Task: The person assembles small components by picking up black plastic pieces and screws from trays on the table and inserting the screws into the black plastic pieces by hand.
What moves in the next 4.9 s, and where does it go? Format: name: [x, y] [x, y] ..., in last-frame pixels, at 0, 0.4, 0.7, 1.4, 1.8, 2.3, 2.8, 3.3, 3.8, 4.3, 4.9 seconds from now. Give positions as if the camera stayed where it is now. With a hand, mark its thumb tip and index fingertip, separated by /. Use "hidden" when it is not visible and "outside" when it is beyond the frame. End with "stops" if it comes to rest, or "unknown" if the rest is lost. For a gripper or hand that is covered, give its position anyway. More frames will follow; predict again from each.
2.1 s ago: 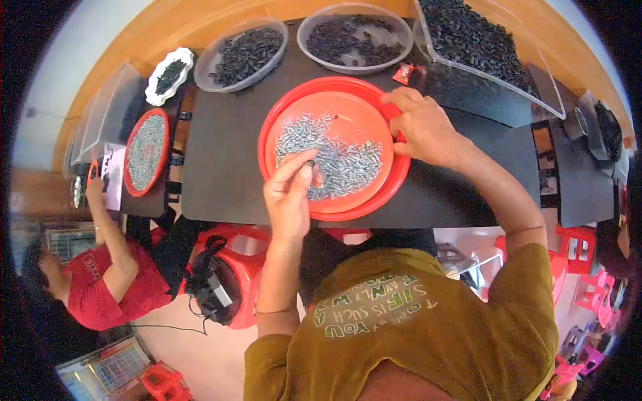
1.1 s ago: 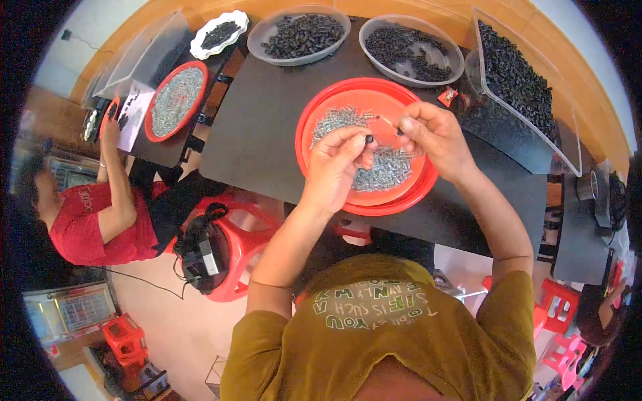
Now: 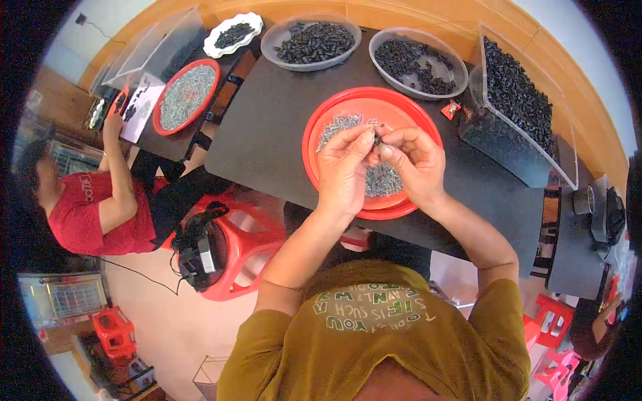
black plastic sleeve: [375, 139] [377, 138] [381, 138] [392, 141] [396, 141] [396, 138] [390, 137] hidden hidden hidden hidden
small black plastic cap: [380, 142] [382, 140] [385, 141] [396, 145] [399, 144] hidden hidden hidden hidden hidden hidden
left hand: [366, 136]/[369, 127] [367, 135]/[369, 126] [371, 136]/[374, 127] [378, 140]/[380, 130] [385, 139]/[386, 132] [386, 138]/[384, 132] [381, 134]/[386, 131] [314, 40]/[305, 39] [362, 155]/[369, 143] [367, 143]/[372, 137] [352, 99]/[355, 93]
right hand: [387, 150]/[385, 139] [388, 148]/[387, 136] [391, 148]/[389, 142] [399, 151]/[400, 141] [405, 148]/[405, 140] [399, 143]/[403, 136] [392, 146]/[387, 123] [381, 143]/[374, 136] [410, 75]/[411, 69] [424, 80]/[427, 77] [438, 81]/[439, 83]

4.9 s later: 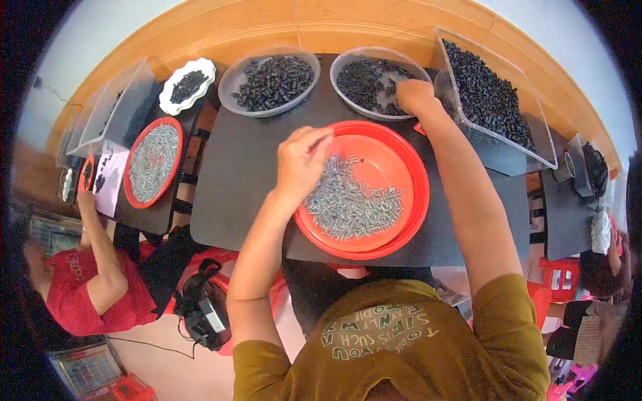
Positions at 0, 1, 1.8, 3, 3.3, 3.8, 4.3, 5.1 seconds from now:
left hand: [328, 141]/[330, 134] [317, 141]/[317, 135] [321, 145]/[323, 138] [323, 146]/[323, 140] [321, 146]/[321, 140] [325, 146]/[324, 141] [323, 147]/[323, 141] [328, 148]/[329, 143]
right hand: [404, 96]/[405, 96] [382, 94]/[391, 92] [382, 102]/[371, 96] [382, 104]/[379, 102] [376, 89]/[377, 86] [371, 86]/[370, 80] [371, 136]/[369, 123] [391, 56]/[391, 53]

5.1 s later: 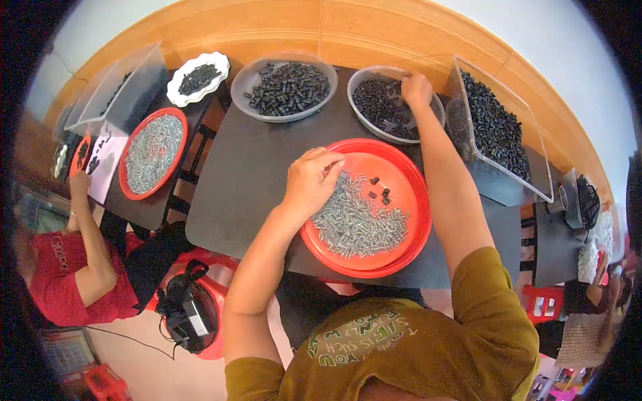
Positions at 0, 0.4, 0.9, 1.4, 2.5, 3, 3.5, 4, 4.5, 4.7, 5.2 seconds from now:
left hand: [339, 164]/[340, 160] [341, 165]/[341, 160] [339, 165]/[338, 161] [342, 167]/[343, 163] [344, 167]/[345, 162] [338, 165]/[338, 161] [339, 165]/[339, 160] [339, 165]/[339, 160] [341, 167]/[340, 163] [346, 171]/[344, 165] [353, 183]/[354, 175]
right hand: [404, 78]/[404, 76] [392, 86]/[394, 82] [373, 136]/[364, 134] [386, 83]/[387, 77] [387, 70]/[391, 70] [370, 164]/[370, 155] [410, 113]/[411, 114] [398, 122]/[400, 119] [396, 124]/[401, 116] [386, 168]/[387, 158] [387, 172]/[385, 166]

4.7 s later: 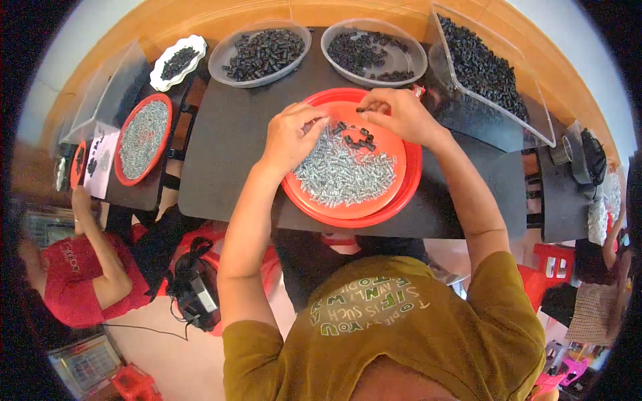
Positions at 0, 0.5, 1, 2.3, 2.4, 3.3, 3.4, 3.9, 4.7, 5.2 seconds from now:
left hand: [324, 121]/[323, 116] [335, 134]/[335, 126] [324, 127]/[324, 117] [342, 145]/[342, 133] [342, 146]/[341, 133] [315, 142]/[315, 136] [311, 141]/[313, 136] [309, 131]/[318, 142] [286, 128]/[291, 116] [298, 128]/[310, 120]
right hand: [366, 114]/[367, 105] [367, 117]/[366, 112] [361, 136]/[356, 130] [347, 128]/[359, 142] [345, 129]/[357, 142] [336, 153]/[333, 143] [333, 151]/[331, 140] [328, 145]/[329, 137] [342, 121]/[339, 113] [350, 122]/[346, 114]

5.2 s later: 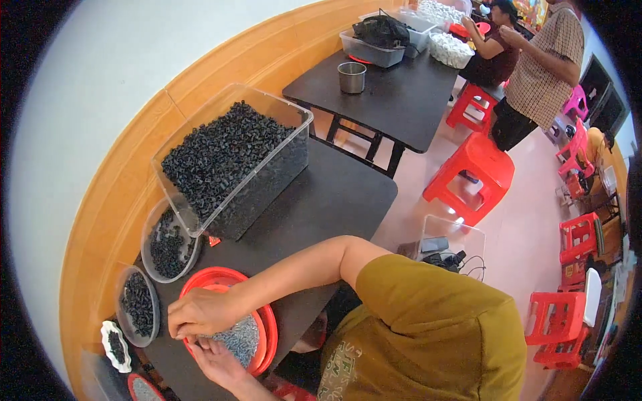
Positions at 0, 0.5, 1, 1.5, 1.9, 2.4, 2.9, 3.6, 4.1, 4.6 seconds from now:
black plastic sleeve: hidden hidden [196, 334] [198, 337] [202, 340] [206, 351] [207, 353] [209, 344] [198, 344] [194, 340]
small black plastic cap: hidden hidden hidden hidden hidden hidden hidden [164, 278] [195, 336] [196, 337]
left hand: [188, 347]/[189, 333] [195, 352]/[188, 334] [196, 342]/[192, 331] [196, 345]/[192, 339] [202, 348]/[197, 340] [206, 359]/[201, 352] [206, 360]/[201, 352] [207, 351]/[204, 342] [196, 350]/[194, 340] [194, 348]/[187, 340]
right hand: [186, 340]/[181, 337] [186, 336]/[182, 332] [188, 310]/[185, 307] [208, 341]/[203, 335] [209, 342]/[204, 332] [180, 251]/[181, 244] [190, 239]/[189, 234] [163, 276]/[165, 277] [195, 331]/[194, 332] [195, 331]/[195, 332]

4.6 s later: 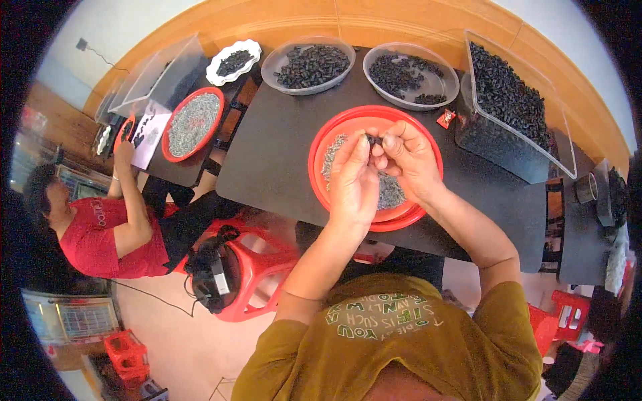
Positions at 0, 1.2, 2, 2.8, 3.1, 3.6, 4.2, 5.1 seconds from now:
black plastic piece: hidden hidden hidden hidden hidden [366, 135] [331, 155] [372, 147]
left hand: [360, 142]/[365, 131] [368, 144]/[371, 138] [354, 132]/[359, 131] [357, 133]/[359, 128] [359, 144]/[362, 136] [356, 136]/[361, 131] [324, 154]/[334, 153] [361, 150]/[375, 150]
right hand: [388, 138]/[382, 138] [384, 144]/[385, 147] [374, 137]/[368, 135] [407, 92]/[409, 89] [399, 89]/[405, 87] [375, 137]/[369, 122] [375, 155]/[373, 149] [377, 140]/[374, 137]

